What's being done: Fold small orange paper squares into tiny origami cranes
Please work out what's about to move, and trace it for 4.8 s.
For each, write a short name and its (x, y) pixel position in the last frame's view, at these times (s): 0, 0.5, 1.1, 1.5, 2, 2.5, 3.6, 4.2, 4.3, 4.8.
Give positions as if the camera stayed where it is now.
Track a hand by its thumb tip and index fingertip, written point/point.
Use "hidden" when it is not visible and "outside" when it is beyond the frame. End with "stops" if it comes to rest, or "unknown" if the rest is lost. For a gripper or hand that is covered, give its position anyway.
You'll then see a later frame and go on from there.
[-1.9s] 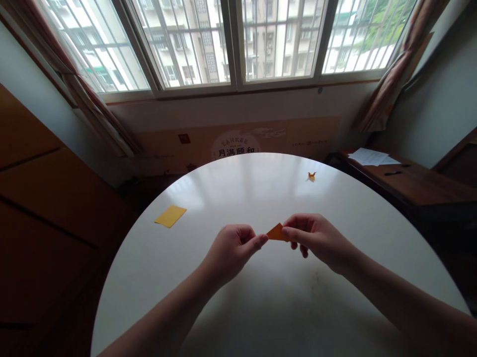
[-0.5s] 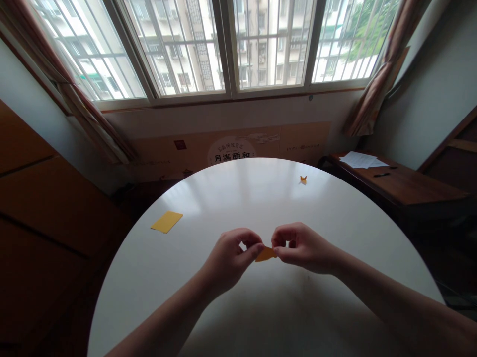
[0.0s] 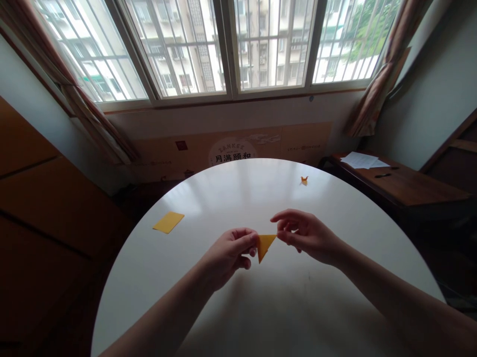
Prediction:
small folded orange origami paper: (265, 245) (270, 263) (266, 248) (267, 252) (267, 262) (266, 265) (274, 274) stops
left hand: (262, 234)/(257, 243) (274, 248)/(264, 259) (268, 246)/(265, 251) (268, 251)/(266, 255) (267, 250)/(266, 254) (267, 252)/(266, 255) (273, 269)/(265, 259) (271, 264)/(276, 262) (274, 265)/(276, 263) (278, 269)/(272, 261)
right hand: (277, 237)/(270, 226) (270, 262)/(270, 256) (271, 254)/(271, 247) (274, 256)/(262, 221) (274, 264)/(259, 225) (273, 269)/(258, 228) (276, 277)/(260, 227) stops

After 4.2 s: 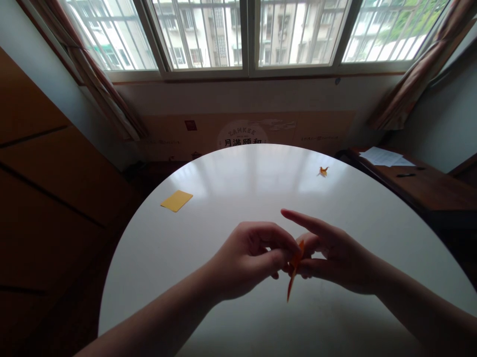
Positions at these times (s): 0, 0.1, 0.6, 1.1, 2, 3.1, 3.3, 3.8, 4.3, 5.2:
small folded orange origami paper: (295, 267) (295, 268) (295, 266) (295, 265) (288, 257) (281, 240) (281, 236) (288, 230) (283, 229) (285, 237)
left hand: (294, 259)/(300, 256) (301, 260)/(301, 258) (309, 267)/(295, 255) (302, 259)/(293, 250) (299, 251)/(290, 243) (277, 238)/(272, 248) (279, 233)/(282, 239) (286, 240)/(290, 236) (287, 243)/(290, 240) (280, 237)/(289, 245)
right hand: (297, 274)/(280, 213) (297, 272)/(280, 213) (298, 272)/(284, 211) (298, 272)/(285, 211) (296, 265)/(282, 209) (288, 238)/(284, 235) (292, 231)/(285, 233) (295, 230)/(289, 226) (290, 234)/(285, 236) (289, 230)/(280, 231)

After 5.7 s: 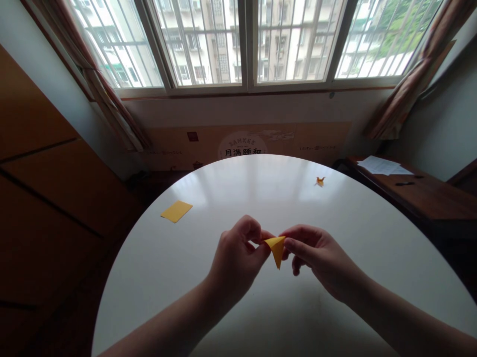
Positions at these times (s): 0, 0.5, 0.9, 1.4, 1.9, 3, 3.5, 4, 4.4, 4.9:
small folded orange origami paper: (277, 248) (275, 251) (282, 241) (278, 236) (284, 245) (287, 246) (283, 240) (284, 244) (284, 245) (286, 248)
left hand: (270, 244)/(259, 245) (274, 248)/(276, 246) (279, 242)/(284, 238) (284, 241)/(285, 245) (286, 243)/(283, 243) (287, 241)/(287, 245) (276, 238)/(279, 233) (276, 239)/(281, 239) (275, 240)/(281, 239) (277, 242)/(285, 243)
right hand: (283, 245)/(277, 241) (279, 246)/(274, 241) (289, 236)/(285, 234) (284, 246)/(280, 236) (285, 250)/(282, 242) (286, 253)/(284, 249) (289, 242)/(280, 240) (289, 241)/(278, 241) (289, 236)/(278, 243) (290, 238)/(283, 244)

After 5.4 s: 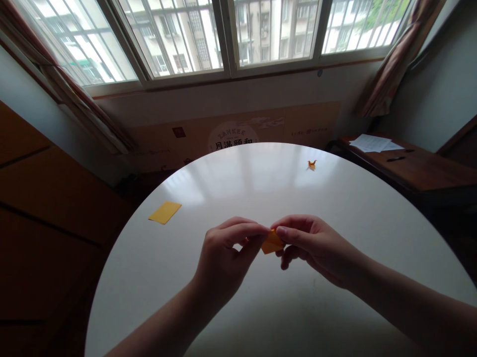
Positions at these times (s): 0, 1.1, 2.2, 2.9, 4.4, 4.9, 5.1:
small folded orange origami paper: (272, 242) (275, 234) (270, 238) (273, 242) (274, 233) stops
left hand: (265, 236)/(271, 237) (267, 232)/(269, 230) (265, 233)/(269, 233) (267, 237)/(271, 244) (270, 235)/(271, 223) stops
right hand: (275, 232)/(268, 238) (280, 228)/(277, 230) (273, 238)/(268, 233) (272, 243)/(272, 240) (275, 231)/(272, 226) (281, 225)/(276, 220) (280, 226)/(277, 221)

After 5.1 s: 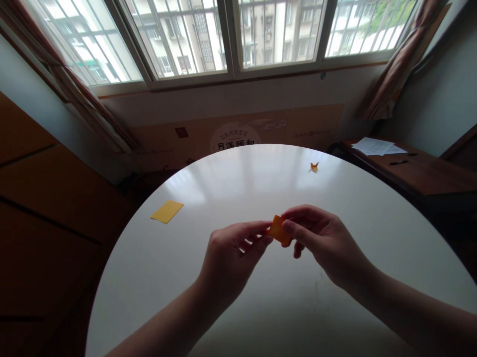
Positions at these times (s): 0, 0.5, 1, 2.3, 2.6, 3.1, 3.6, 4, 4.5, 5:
small folded orange origami paper: (280, 231) (281, 231) (283, 231) (278, 234) (279, 244) (277, 254) (267, 229) (271, 235) (274, 237) (274, 243)
left hand: (268, 239)/(274, 227) (268, 237)/(276, 227) (271, 240)/(278, 230) (270, 234)/(273, 244) (278, 239)/(274, 241) (277, 244)/(272, 246) (265, 223)/(258, 228) (272, 232)/(267, 240) (274, 235)/(271, 245) (273, 238)/(269, 249)
right hand: (284, 227)/(280, 222) (284, 227)/(278, 221) (284, 222)/(280, 222) (278, 226)/(277, 236) (274, 235)/(277, 246) (273, 245)/(276, 255) (274, 230)/(271, 238) (274, 234)/(275, 243) (270, 240)/(272, 244) (272, 248)/(279, 253)

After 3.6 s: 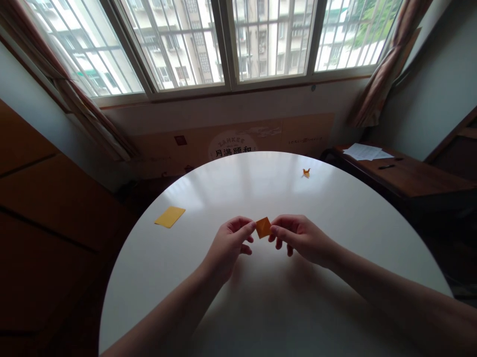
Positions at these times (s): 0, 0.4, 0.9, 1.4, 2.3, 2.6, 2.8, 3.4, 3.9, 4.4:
small folded orange origami paper: (263, 228) (267, 234) (269, 236) (270, 241) (267, 240) (268, 240) (270, 242) (270, 245) (265, 236) (266, 232)
left hand: (261, 223)/(256, 229) (268, 231)/(264, 239) (269, 233)/(267, 243) (268, 237)/(266, 247) (262, 234)/(258, 245) (261, 233)/(257, 246) (264, 237)/(259, 248) (265, 238)/(261, 248) (261, 231)/(257, 244) (252, 223)/(248, 239)
right hand: (269, 229)/(266, 237) (269, 233)/(270, 242) (265, 238)/(268, 242) (268, 245)/(274, 250) (269, 236)/(279, 248) (269, 230)/(275, 243) (269, 234)/(271, 242) (267, 236)/(270, 244) (269, 237)/(270, 242) (270, 230)/(271, 238)

